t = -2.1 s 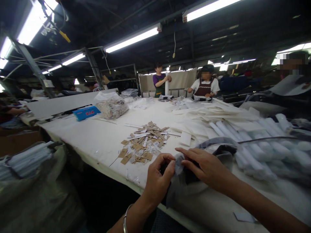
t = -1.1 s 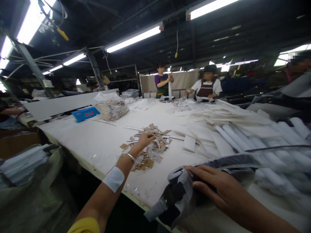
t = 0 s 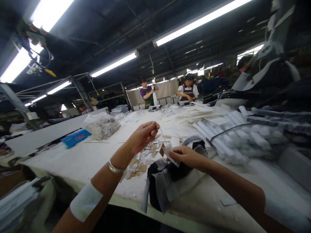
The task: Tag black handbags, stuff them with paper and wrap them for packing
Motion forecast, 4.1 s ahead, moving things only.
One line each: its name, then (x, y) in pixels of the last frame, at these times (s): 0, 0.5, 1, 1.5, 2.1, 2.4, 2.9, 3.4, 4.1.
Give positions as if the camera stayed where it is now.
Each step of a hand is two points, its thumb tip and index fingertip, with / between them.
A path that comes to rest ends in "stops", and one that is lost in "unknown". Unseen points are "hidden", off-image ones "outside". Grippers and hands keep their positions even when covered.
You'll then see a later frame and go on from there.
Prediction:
wrapped black handbag: (175, 173) (175, 173) (177, 174) (176, 180) (175, 181) (175, 184) (175, 184) (175, 185) (173, 188)
paper hang tag with string: (172, 155) (178, 166) (185, 160) (192, 179) (184, 180) (184, 179) (186, 180) (185, 187) (170, 174)
left hand: (158, 123)/(158, 129) (174, 122)/(176, 128) (163, 154)/(158, 163) (164, 159)/(165, 165) (161, 158)/(164, 157) (157, 148)/(165, 154) (157, 155)/(162, 154) (142, 154)/(146, 151) (161, 168)/(164, 156)
right hand: (168, 153)/(169, 162) (178, 147)/(169, 150) (182, 142)/(181, 148) (177, 166)/(176, 172) (165, 171)/(158, 164) (163, 167)/(156, 158) (165, 165)/(161, 166) (170, 174)/(166, 164) (176, 180)/(167, 164)

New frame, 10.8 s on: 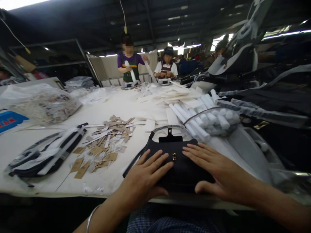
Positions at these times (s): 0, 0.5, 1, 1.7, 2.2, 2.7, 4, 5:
black handbag with gold clasp: (175, 163) (171, 166) (171, 166) (172, 163) (170, 163) (169, 163) (170, 167) (170, 163)
left hand: (165, 191)/(172, 165) (156, 190)/(172, 172) (156, 183)/(167, 165) (159, 183)/(173, 175) unknown
right hand: (195, 185)/(183, 155) (192, 187)/(176, 165) (196, 179)/(176, 165) (193, 180)/(175, 169) unknown

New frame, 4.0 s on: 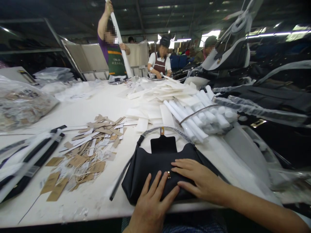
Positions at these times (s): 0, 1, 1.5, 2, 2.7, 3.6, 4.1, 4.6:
white wrapping paper sheet: hidden hidden (146, 110) (144, 81) (171, 167) (169, 173) stops
right hand: (179, 180)/(171, 169) (151, 120)/(150, 112) (141, 110)/(143, 106) (158, 73)/(157, 70) (190, 180)/(172, 168) (177, 193)/(162, 177) (178, 195)/(164, 175) (179, 190)/(164, 174)

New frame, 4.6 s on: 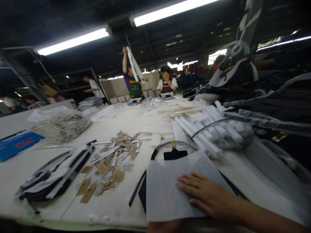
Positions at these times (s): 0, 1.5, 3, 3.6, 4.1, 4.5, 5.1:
white wrapping paper sheet: (184, 186) (183, 182) (183, 181) (184, 181) (183, 179) (181, 174) (177, 166)
right hand: (192, 204)/(177, 186) (190, 205)/(176, 187) (192, 202)/(182, 195) (195, 204)/(182, 187) (197, 208)/(184, 185) (203, 192)/(190, 186) (189, 164)/(188, 164)

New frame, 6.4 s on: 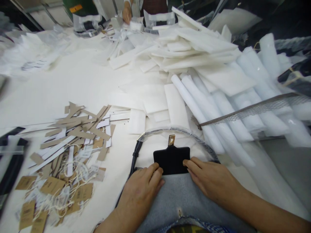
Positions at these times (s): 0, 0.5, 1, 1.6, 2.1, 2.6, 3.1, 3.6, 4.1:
black handbag with gold clasp: (177, 197) (180, 204) (185, 216) (182, 225) (183, 220) (184, 227) (184, 216) (185, 218) (186, 222)
white wrapping paper sheet: (179, 201) (183, 209) (192, 219) (189, 230) stops
left hand: (162, 179)/(162, 171) outside/(181, 197) outside/(184, 207) outside/(183, 211) outside/(178, 212) outside outside outside outside
right hand: (192, 171)/(183, 164) (192, 171)/(184, 165) (185, 158)/(179, 146) (197, 226)/(181, 222) (188, 228)/(176, 217) (191, 232)/(179, 219) (184, 219)/(181, 220) outside/(183, 231) (172, 118)/(179, 109)

